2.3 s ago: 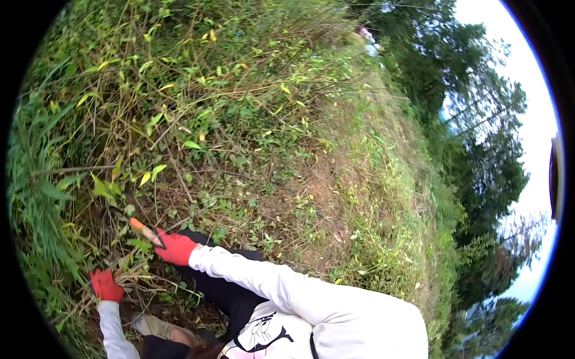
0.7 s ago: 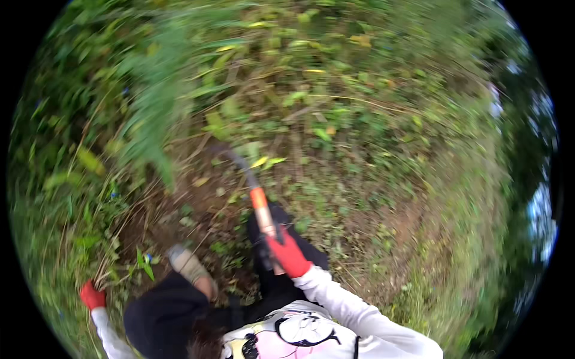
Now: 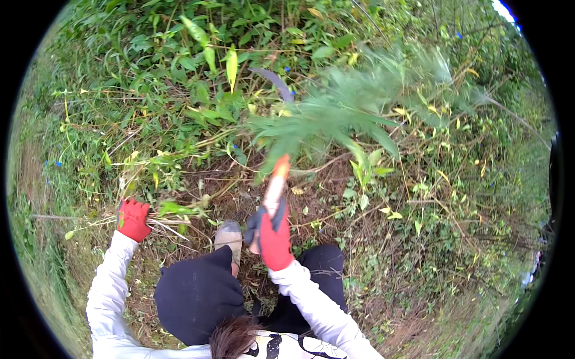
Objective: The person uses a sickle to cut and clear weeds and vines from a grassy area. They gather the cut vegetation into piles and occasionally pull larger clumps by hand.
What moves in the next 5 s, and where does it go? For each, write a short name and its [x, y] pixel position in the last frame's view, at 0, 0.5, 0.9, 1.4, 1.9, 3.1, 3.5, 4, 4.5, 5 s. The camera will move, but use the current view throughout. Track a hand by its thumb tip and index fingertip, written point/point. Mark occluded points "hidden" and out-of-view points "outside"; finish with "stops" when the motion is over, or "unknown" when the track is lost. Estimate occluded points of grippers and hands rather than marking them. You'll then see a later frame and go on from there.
sickle with orange and wood handle: [282, 165] [196, 188] [258, 151] [312, 217] [332, 224] [303, 172] [308, 219] [307, 172] [325, 184] [304, 206]
bundle of leafy weed stalks: [148, 214] [160, 211] [168, 179] [188, 145] [168, 208] [232, 165] [248, 158] [236, 161] [220, 156] [221, 161]
left hand: [148, 226]/[145, 209] [165, 217]/[163, 202] [163, 186]/[152, 162] [178, 156]/[169, 137] [146, 224]/[141, 213] [241, 166]/[257, 157] [256, 165]/[269, 154] [236, 166]/[248, 156] [222, 161]/[236, 149] [226, 167]/[241, 155]
right hand: [261, 210]/[266, 202] [218, 230]/[223, 201] [269, 191]/[278, 173] [309, 264]/[313, 249] [324, 260]/[327, 250] [297, 208]/[310, 195] [302, 260]/[304, 253] [298, 205]/[306, 199] [316, 218]/[317, 216] [302, 239]/[303, 232]

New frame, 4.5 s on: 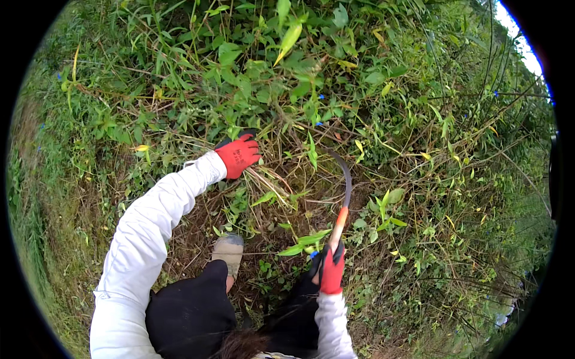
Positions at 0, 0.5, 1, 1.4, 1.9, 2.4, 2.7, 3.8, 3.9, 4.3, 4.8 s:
sickle with orange and wood handle: [343, 214] [314, 229] [303, 169] [330, 235] [336, 187] [321, 215] [308, 252] [319, 229] [317, 231] [316, 232] [324, 239]
bundle of leafy weed stalks: [238, 162] [238, 168] [245, 166] [241, 174] [210, 207] [259, 185] [261, 187] [103, 291] [114, 323] hidden hidden
left hand: [239, 168]/[257, 158] [243, 175]/[261, 166] [247, 173]/[264, 162] [244, 183]/[261, 172] [213, 218]/[224, 202] [269, 199]/[289, 186] [264, 200]/[281, 186] [120, 313]/[113, 314] [125, 345]/[121, 346] unknown
right hand: [328, 246]/[328, 244] [307, 262]/[308, 255] [300, 208]/[311, 192] [320, 274]/[335, 258] [320, 225]/[332, 212] [307, 253]/[324, 240] [301, 289]/[309, 278] [309, 260]/[318, 251] [307, 262]/[315, 253] [308, 263]/[318, 255] [307, 269]/[313, 261]

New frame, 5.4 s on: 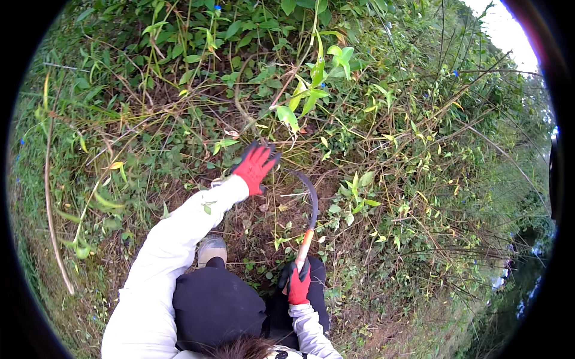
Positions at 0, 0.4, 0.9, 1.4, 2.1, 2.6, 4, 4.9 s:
sickle with orange and wood handle: [309, 235] [327, 229] [296, 199] [265, 235] [323, 217] [304, 262] [266, 159] [268, 179]
bundle of thin weeds and vines: [247, 139] [247, 143] [246, 158] [184, 207] [234, 167] [260, 186] [114, 254] [214, 142]
left hand: [263, 195]/[277, 155] [254, 155]/[257, 138] [246, 172]/[250, 156] [185, 219]/[184, 204] [246, 188]/[249, 151] [266, 209]/[287, 186] [94, 257]/[90, 244] [211, 128]/[209, 118]
right hand: [293, 265]/[301, 256] [306, 261]/[318, 251] [280, 234]/[300, 225] [263, 275]/[273, 263] [305, 251]/[317, 243] [291, 301]/[305, 287] [264, 196]/[274, 185] [261, 215]/[264, 210]

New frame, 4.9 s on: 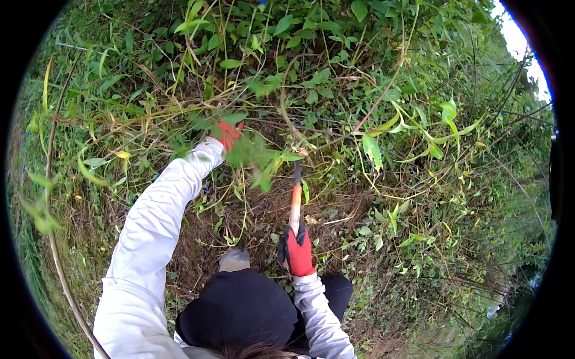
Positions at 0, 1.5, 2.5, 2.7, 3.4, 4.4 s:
sickle with orange and wood handle: [296, 193] [315, 233] [311, 248] [327, 238] [308, 103] [281, 155]
bundle of thin weeds and vines: [238, 144] [215, 172] [141, 260] [132, 277] [208, 186] [234, 124]
left hand: [235, 127]/[233, 115] [223, 193]/[231, 171] [139, 288]/[131, 279] [125, 305]/[116, 298] [209, 198]/[220, 179] [244, 114]/[255, 105]
right hand: [286, 231]/[289, 225] [304, 271]/[307, 263] [303, 288]/[309, 276] [309, 275]/[315, 264] [301, 150]/[313, 141] [278, 205]/[299, 184]

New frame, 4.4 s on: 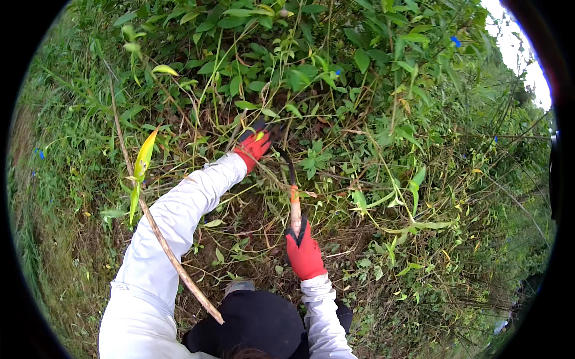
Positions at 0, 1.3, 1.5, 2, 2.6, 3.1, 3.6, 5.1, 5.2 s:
sickle with orange and wood handle: [295, 193] [303, 279] [353, 331] [360, 286] [360, 254] [288, 186] [249, 164] [273, 224] [271, 194]
bundle of thin weeds and vines: [252, 162] [248, 223] [242, 204] [178, 286] [126, 325] [154, 234] [162, 187] [161, 204] [161, 204]
left hand: [262, 152]/[272, 144] [252, 234]/[256, 222] [240, 208]/[236, 196] [186, 299]/[180, 284] [134, 354]/[125, 347] [190, 244]/[196, 227] [201, 183]/[218, 168] [198, 203]/[200, 189] [197, 202]/[198, 187]
right hand: [290, 239]/[311, 220] [299, 316]/[317, 297] outside/[355, 353] [349, 326]/[355, 314] [347, 293]/[347, 286] [290, 227]/[291, 216] [250, 195]/[251, 192] [281, 264]/[287, 247] [273, 238]/[278, 222]

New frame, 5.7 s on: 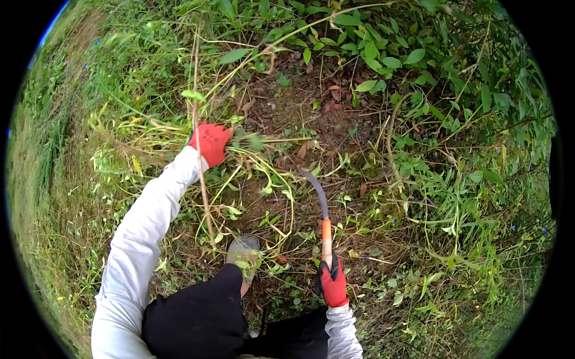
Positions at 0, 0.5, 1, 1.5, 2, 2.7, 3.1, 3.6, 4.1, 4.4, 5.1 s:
sickle with orange and wood handle: [326, 227] [298, 88] [294, 187] [304, 71] [277, 178] [364, 255] [351, 274] [336, 276] [373, 329] [364, 353] outside
bundle of thin weeds and vines: [193, 144] [180, 183] [168, 200] [178, 195] [184, 185] [192, 215] [119, 257] hidden hidden hidden hidden
left hand: [221, 151]/[226, 135] [212, 195]/[209, 175] [197, 206]/[194, 189] [204, 204]/[210, 183] [223, 185]/[233, 172] [208, 232]/[203, 210] [120, 298]/[114, 283] [155, 281]/[149, 267] [208, 252]/[208, 236] [242, 266]/[245, 252] [260, 285]/[264, 275]
right hand: [321, 264]/[328, 251] [297, 126]/[311, 118] [296, 227]/[304, 214] [293, 110]/[302, 107] [285, 224]/[293, 205] [344, 289]/[343, 288] [329, 307]/[331, 301] [310, 311]/[320, 300] [334, 349]/[349, 342] outside outside

